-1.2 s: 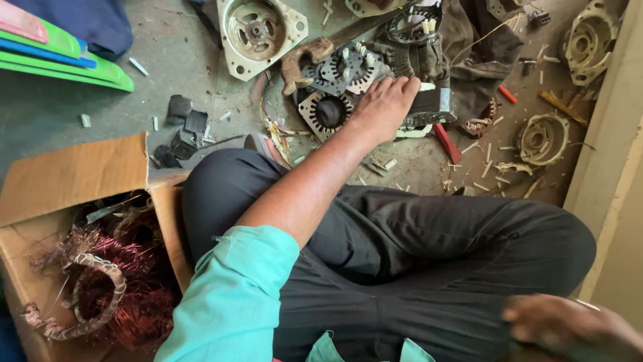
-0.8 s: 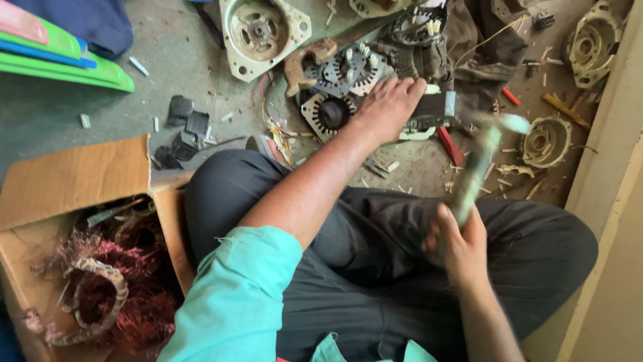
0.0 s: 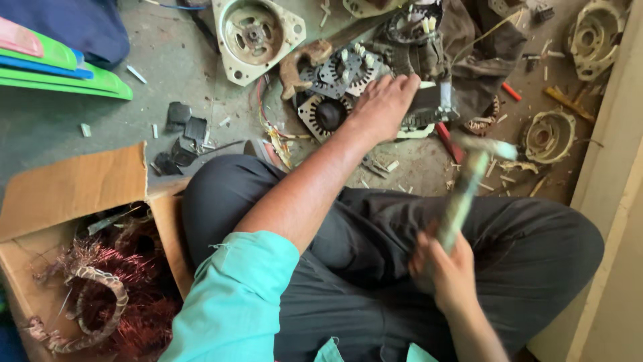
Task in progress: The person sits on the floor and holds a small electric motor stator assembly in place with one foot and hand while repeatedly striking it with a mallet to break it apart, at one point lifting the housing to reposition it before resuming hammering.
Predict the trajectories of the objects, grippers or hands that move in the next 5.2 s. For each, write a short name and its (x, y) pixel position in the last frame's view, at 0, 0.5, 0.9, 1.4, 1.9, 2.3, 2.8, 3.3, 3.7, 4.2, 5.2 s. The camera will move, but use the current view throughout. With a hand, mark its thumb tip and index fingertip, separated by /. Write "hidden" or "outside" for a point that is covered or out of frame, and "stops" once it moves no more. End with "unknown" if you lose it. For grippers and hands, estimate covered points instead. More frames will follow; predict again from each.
metal mallet with flat round head: (465, 193) (614, 337) (525, 235) (462, 156) (622, 330) (464, 184) (615, 331) (551, 253) (601, 314) (597, 320) (590, 332)
left hand: (385, 119)/(410, 82) (391, 111)/(412, 80) (389, 114)/(413, 80) (391, 112)/(412, 84) (388, 115)/(409, 88) (382, 115)/(403, 87) (387, 106)/(406, 88) (389, 112)/(411, 89) (388, 108)/(411, 84) (394, 105)/(413, 83) (396, 105)/(412, 86)
right hand: (430, 241)/(432, 231) (561, 266)/(557, 249) (459, 258)/(458, 250) (435, 198)/(439, 199) outside/(585, 303) (429, 218)/(428, 226) (614, 318)/(587, 275) (495, 288)/(497, 262) (538, 260)/(528, 251) (533, 330)/(542, 296) (518, 265)/(545, 232)

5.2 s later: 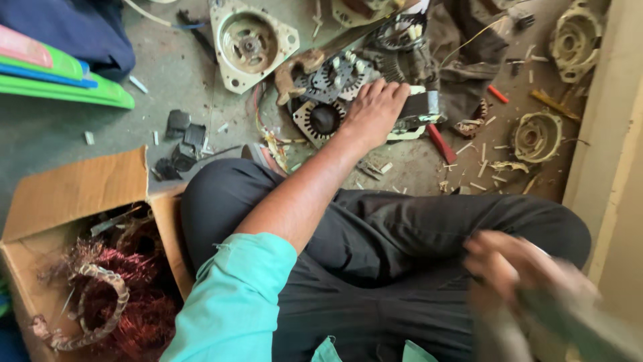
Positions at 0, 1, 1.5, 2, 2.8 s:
metal mallet with flat round head: (583, 324) (474, 193) (586, 292) hidden hidden
right hand: (510, 260)/(536, 227) (436, 243)/(435, 235) (485, 232)/(489, 227) (559, 321)/(556, 292) (580, 304)/(580, 283)

